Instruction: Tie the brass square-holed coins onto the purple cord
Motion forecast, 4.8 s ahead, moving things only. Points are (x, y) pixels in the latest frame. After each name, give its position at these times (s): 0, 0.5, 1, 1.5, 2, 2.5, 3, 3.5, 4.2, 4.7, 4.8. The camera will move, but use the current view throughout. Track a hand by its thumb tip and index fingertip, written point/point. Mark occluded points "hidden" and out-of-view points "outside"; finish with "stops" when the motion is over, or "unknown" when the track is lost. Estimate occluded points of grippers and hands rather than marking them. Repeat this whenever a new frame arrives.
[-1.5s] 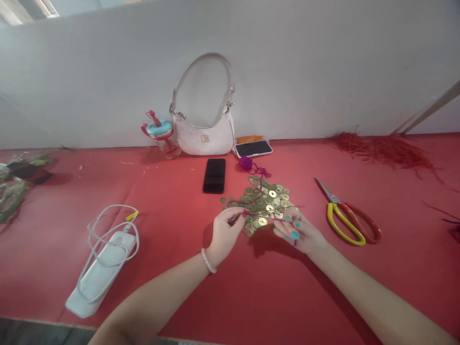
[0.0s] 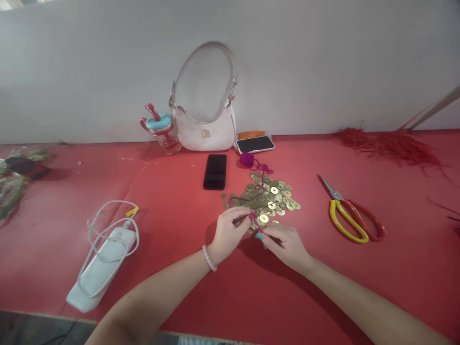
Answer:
purple cord: (254, 219) (256, 220) (257, 223) (259, 225) (259, 225) (259, 224) (260, 224) (261, 225) (261, 225) (262, 221) (262, 221)
left hand: (249, 217)/(255, 214) (252, 219)/(257, 218) (252, 220)/(258, 219) (254, 224)/(261, 223) (254, 225)/(261, 223) (254, 224)/(261, 223) (254, 226)/(262, 224) (255, 226)/(263, 225) (256, 226)/(263, 225) (253, 224)/(260, 221) (254, 224)/(260, 222)
right hand: (260, 231)/(271, 249) (263, 231)/(265, 244) (260, 237)/(269, 250) (258, 234)/(264, 246) (260, 229)/(255, 232) (260, 231)/(260, 215) (263, 228)/(258, 216) (265, 230)/(257, 221) (272, 229)/(271, 228) (291, 249)/(293, 261) (288, 253)/(293, 264)

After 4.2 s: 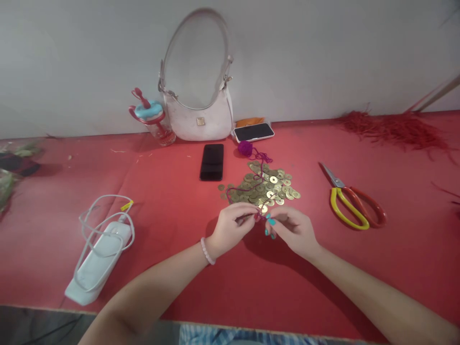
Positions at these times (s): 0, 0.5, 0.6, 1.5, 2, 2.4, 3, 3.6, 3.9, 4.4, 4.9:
left hand: (254, 216)/(262, 216) (251, 214)/(258, 212) (252, 215)/(259, 212) (259, 226)/(264, 226) (259, 222)/(264, 221) (256, 215)/(261, 214) (253, 210)/(256, 208) (251, 211)/(256, 208) (252, 210)/(256, 207) (257, 215)/(261, 214) (257, 214)/(261, 214)
right hand: (271, 219)/(270, 219) (290, 239)/(293, 251) (287, 243)/(292, 254) (276, 204)/(268, 198) (274, 211)/(267, 209) (265, 221)/(260, 208) (275, 230)/(265, 223) (272, 248)/(258, 246) (265, 250)/(252, 250) (269, 214)/(261, 207) (266, 214)/(261, 212)

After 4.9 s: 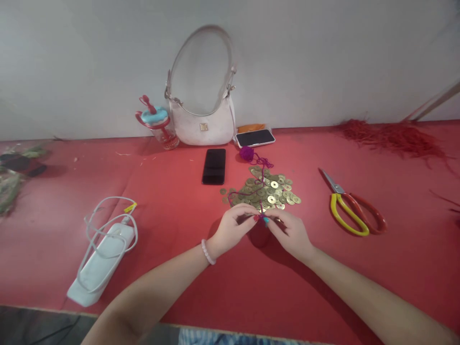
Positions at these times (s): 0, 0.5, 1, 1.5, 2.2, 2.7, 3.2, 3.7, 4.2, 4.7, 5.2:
purple cord: (261, 218) (264, 220) (265, 223) (263, 222) (261, 224) (261, 219) (251, 212) (264, 221) stops
left hand: (259, 218)/(262, 218) (262, 228)/(268, 229) (265, 236)/(267, 235) (256, 225)/(261, 223) (253, 224)/(260, 221) (255, 221)/(259, 220) (246, 209)/(249, 207) (257, 224)/(264, 221) stops
right hand: (267, 218)/(263, 216) (269, 216)/(263, 216) (269, 216)/(262, 215) (267, 237)/(267, 235) (269, 231)/(264, 236) (268, 221)/(259, 216) (268, 231)/(257, 232) (275, 221)/(266, 221) (270, 220)/(265, 221) (270, 221)/(264, 222) (269, 223)/(263, 224)

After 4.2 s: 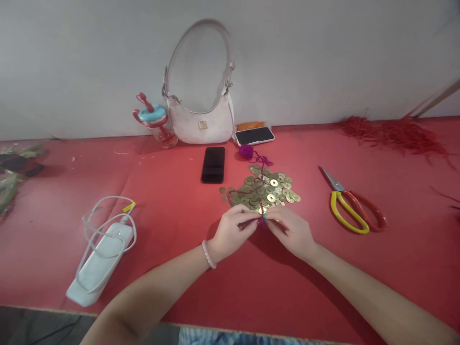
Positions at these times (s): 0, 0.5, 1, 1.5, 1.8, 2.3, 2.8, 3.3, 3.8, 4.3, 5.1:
purple cord: (262, 220) (261, 220) (261, 220) (260, 220) (264, 223) (267, 227) (263, 223) (253, 210) (252, 205) (250, 205) (260, 220)
left hand: (256, 222)/(263, 218) (257, 222)/(264, 216) (257, 221)/(264, 217) (255, 220)/(261, 217) (258, 225)/(264, 224) (266, 238)/(270, 241) (261, 228)/(267, 228) (249, 210)/(253, 209) (245, 207)/(249, 205) (246, 209)/(250, 206) (256, 220)/(263, 218)
right hand: (269, 219)/(264, 219) (269, 220)/(263, 220) (268, 221)/(263, 223) (268, 222)/(263, 223) (271, 222)/(267, 222) (269, 223)/(267, 224) (263, 226)/(262, 229) (266, 242)/(253, 240) (311, 200)/(303, 207) (266, 222)/(264, 232) (256, 234)/(274, 245)

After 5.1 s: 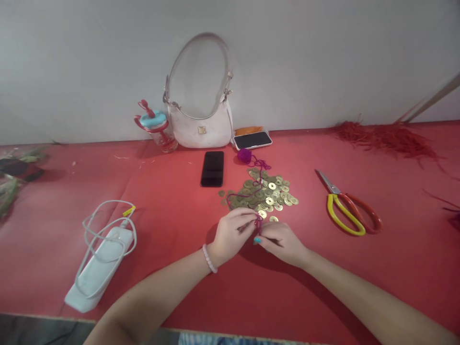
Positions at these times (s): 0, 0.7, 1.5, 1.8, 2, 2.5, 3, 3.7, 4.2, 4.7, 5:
purple cord: (259, 222) (260, 224) (259, 220) (258, 220) (258, 222) (254, 214) (252, 214) (266, 227) (267, 226) (268, 229) (268, 231)
left hand: (255, 222)/(262, 220) (255, 223)/(263, 222) (255, 224)/(262, 221) (255, 225)/(263, 224) (255, 226)/(264, 223) (249, 215)/(255, 214) (248, 214)/(254, 212) (259, 232)/(267, 231) (261, 232)/(267, 233) (264, 237)/(269, 238) (263, 237)/(270, 239)
right hand: (255, 236)/(273, 248) (257, 234)/(269, 249) (261, 223)/(261, 215) (261, 225)/(256, 220) (262, 227)/(258, 225) (272, 220)/(272, 220) (262, 229)/(264, 233) (283, 211)/(279, 215) (270, 215)/(270, 219) (267, 215)/(268, 218) (266, 215)/(265, 219)

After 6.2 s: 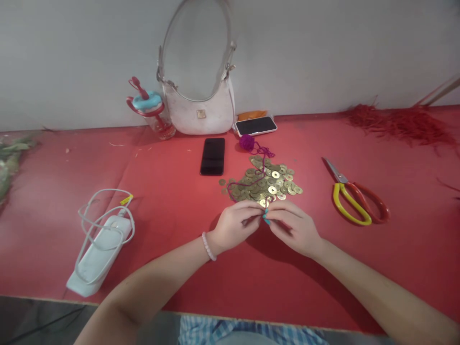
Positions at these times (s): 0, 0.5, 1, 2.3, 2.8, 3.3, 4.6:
purple cord: (264, 211) (261, 207) (258, 204) (250, 202) (253, 210) (260, 208) (269, 224)
left hand: (259, 218)/(268, 217) (256, 210)/(262, 210) (253, 207)/(259, 204) (244, 196)/(249, 195) (250, 202)/(256, 202) (257, 212)/(263, 211) (263, 229)/(271, 231)
right hand: (271, 219)/(263, 220) (266, 212)/(264, 207) (277, 212)/(272, 210) (282, 222)/(277, 225) (270, 228)/(264, 231) (268, 211)/(259, 207) (270, 207)/(263, 208)

